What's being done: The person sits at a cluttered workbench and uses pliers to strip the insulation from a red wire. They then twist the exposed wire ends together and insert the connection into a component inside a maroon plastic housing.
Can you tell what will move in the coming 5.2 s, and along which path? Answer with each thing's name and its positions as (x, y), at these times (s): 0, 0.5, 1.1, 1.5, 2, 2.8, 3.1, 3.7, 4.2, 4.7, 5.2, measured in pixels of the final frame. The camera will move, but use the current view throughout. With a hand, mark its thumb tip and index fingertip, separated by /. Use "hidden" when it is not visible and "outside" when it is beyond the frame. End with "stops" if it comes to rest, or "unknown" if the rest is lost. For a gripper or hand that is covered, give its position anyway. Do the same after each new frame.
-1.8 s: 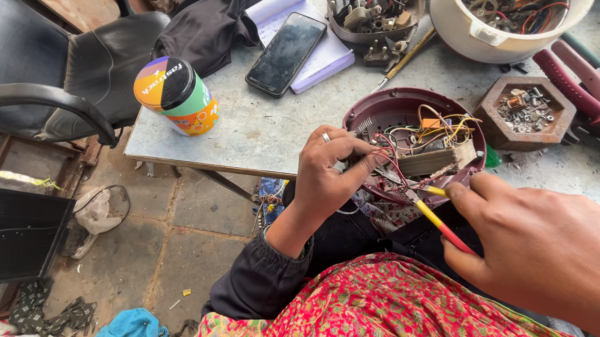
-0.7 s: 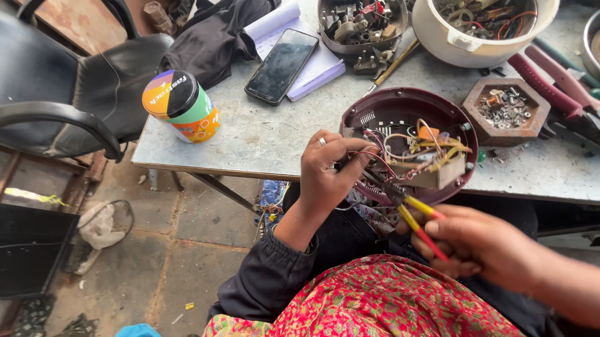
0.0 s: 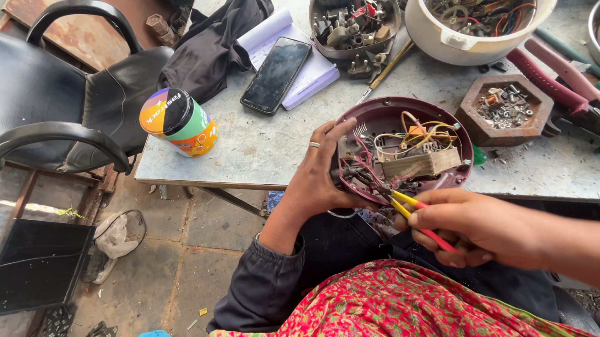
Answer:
pliers with yellow and red handles: (403, 203) (412, 201) (417, 202) (391, 188) (409, 205) (399, 237) (498, 166) (501, 86) (484, 175) (533, 69) (520, 86)
small grey rotary switch: hidden hidden hidden hidden hidden hidden (325, 153) (323, 145) (332, 186) (341, 184) (373, 212)
thin red wire: (364, 159) (364, 159) (365, 150) (345, 161) (319, 149) (340, 162) (333, 172) (319, 190) (355, 228) (368, 227) (375, 241)
left hand: (373, 210)/(350, 120) (364, 211)/(348, 130) (361, 150)/(356, 146) (354, 150)/(352, 143) (331, 136)/(331, 130) (345, 170)/(344, 130) (327, 159)/(333, 132) (328, 159)/(320, 135) (332, 205)/(324, 178) (331, 198)/(322, 163) (353, 214)/(364, 221)
right hand: (415, 218)/(422, 231) (433, 254)/(440, 214) (436, 241)/(440, 183) (426, 227)/(438, 198) (430, 248)/(420, 212) (433, 263)/(418, 201) (499, 203)/(522, 137) (498, 127)/(527, 62) (481, 218)/(470, 156) (520, 118)/(551, 56) (400, 229)/(390, 207)

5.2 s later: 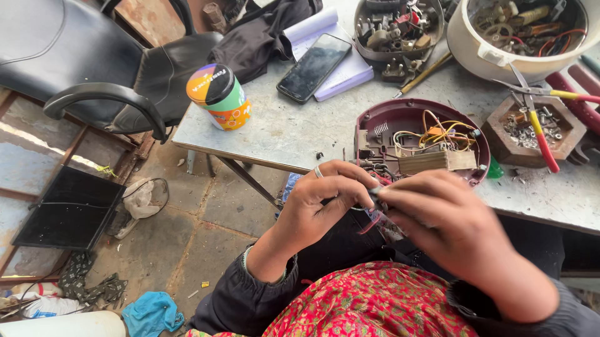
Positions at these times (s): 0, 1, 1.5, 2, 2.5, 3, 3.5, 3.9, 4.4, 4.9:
pliers with yellow and red handles: (538, 105) (538, 105) (538, 105) (538, 105) (538, 105) (538, 105) (516, 158) (495, 209) (408, 253) (396, 236)
small grey rotary switch: (377, 196) (387, 187) (383, 187) (377, 183) (368, 187) (364, 185) (369, 180) (368, 182) (362, 183) (366, 188)
thin red wire: (373, 221) hidden hidden (384, 193) (356, 215) (362, 214) (363, 215) (370, 214) (379, 187) (376, 174)
left hand: (357, 194)/(367, 201) (378, 201)/(367, 188) (377, 199)/(373, 189) (374, 196)/(368, 184) (359, 206)/(362, 178) (352, 202)/(354, 179) (355, 198)/(360, 171) (361, 202)/(357, 174) (363, 207)/(363, 182) (366, 212)/(368, 201)
right hand: (399, 217)/(393, 193) (401, 214)/(397, 198) (385, 213)/(397, 187) (483, 178)/(488, 157) (563, 120)/(576, 97) (582, 112)/(581, 91) unknown

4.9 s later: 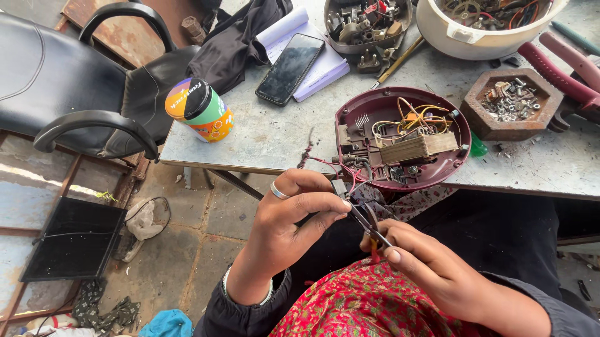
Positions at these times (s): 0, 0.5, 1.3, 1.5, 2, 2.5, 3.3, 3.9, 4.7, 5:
pliers with yellow and red handles: (374, 236) (378, 240) (381, 240) (380, 235) (378, 227) (396, 213) (377, 241) (366, 232) (376, 230) (375, 227)
small grey rotary switch: (340, 190) (348, 189) (351, 190) (352, 190) (350, 189) (349, 187) (347, 195) (328, 173) (336, 175) (336, 174)
thin red wire: (349, 174) (357, 174) (363, 172) (363, 173) (365, 179) hidden hidden (357, 189) (350, 207) (352, 213)
left hand: (344, 214)/(342, 204) (345, 211)/(345, 205) (348, 210)/(344, 208) (348, 211)/(346, 208) (361, 224)/(342, 206) (348, 200)/(334, 177) (353, 212)/(352, 197) (316, 178)/(324, 158) (339, 192)/(340, 184) (333, 192)/(340, 187)
right hand: (390, 250)/(367, 249) (395, 255)/(371, 259) (394, 244)/(378, 238) (392, 244)/(374, 230) (383, 243)/(373, 223) (399, 226)/(375, 223) (432, 288)/(343, 245) (394, 285)/(357, 247) (379, 270)/(365, 232) (382, 266)/(367, 237)

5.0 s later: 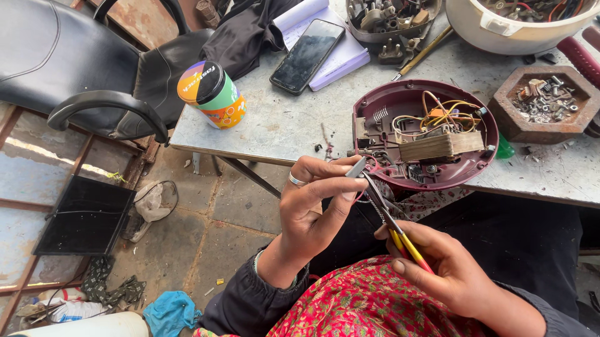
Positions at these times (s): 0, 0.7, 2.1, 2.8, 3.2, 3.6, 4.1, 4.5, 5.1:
pliers with yellow and red handles: (392, 227) (398, 223) (568, 120) (532, 76) stops
small grey rotary switch: (356, 169) (355, 162) (363, 176) (405, 213) (400, 230) (405, 234) (391, 258) (376, 265) (380, 271)
thin red wire: (373, 212) (378, 226) (369, 214) stops
left hand: (351, 188)/(360, 183) (339, 173)/(346, 145) (346, 183)/(348, 157) (370, 225)/(368, 198) (385, 248)/(379, 223) (386, 254)/(385, 227) (387, 277)/(381, 256) (377, 281)/(380, 266) (367, 286)/(364, 277)
right hand: (396, 268)/(381, 236) (415, 272)/(386, 253) (519, 183)/(574, 103) (394, 215)/(402, 187) (401, 223)/(412, 206) (395, 234)/(408, 207) (394, 264)/(396, 237) (382, 274)/(379, 252) (382, 276)/(384, 257)

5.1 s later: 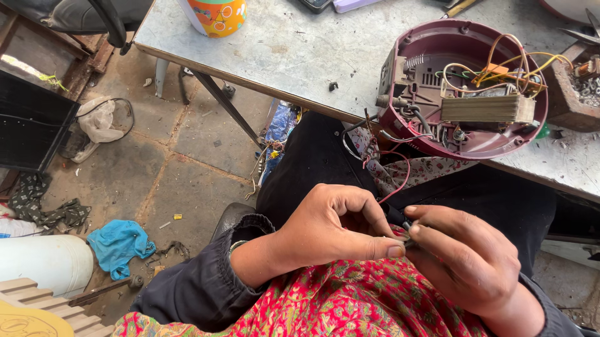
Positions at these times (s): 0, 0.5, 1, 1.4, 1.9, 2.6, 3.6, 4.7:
small grey rotary switch: (407, 236) (419, 220) (406, 210) (410, 211) (416, 234) (412, 227) (411, 224) (412, 234)
left hand: (392, 250)/(387, 240) (393, 226)/(402, 221) (391, 227)/(399, 218) (392, 225)/(399, 215) (405, 247)/(410, 236) (404, 229)/(397, 234) (402, 236)/(405, 228) (395, 241)/(399, 233)
right hand: (403, 241)/(417, 223) (412, 237)/(432, 202) (426, 232)/(426, 214) (422, 240)/(427, 199) (409, 262)/(408, 219) (419, 241)/(423, 221) (423, 221)/(412, 212) (422, 256)/(422, 219)

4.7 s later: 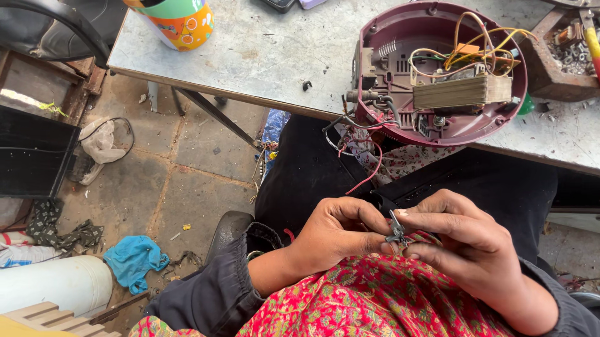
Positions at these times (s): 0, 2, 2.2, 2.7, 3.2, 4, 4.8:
pliers with yellow and red handles: (589, 19) (570, 192) (427, 222) (413, 235) (409, 243) (412, 240) (412, 234)
small grey rotary switch: (397, 231) (372, 205) (374, 206) (384, 217) (387, 221) (388, 219) (384, 206)
left hand: (381, 239)/(384, 231) (362, 222)/(361, 208) (366, 220)/(364, 210) (371, 229)/(374, 220) (376, 237)/(374, 229) (377, 233)/(380, 223) (379, 224)/(383, 212)
right hand: (410, 253)/(404, 214) (493, 244)/(530, 174) (440, 265)/(458, 199) (418, 264)/(435, 205) (416, 270)/(415, 212) (416, 265)/(413, 208) (413, 260)/(409, 219)

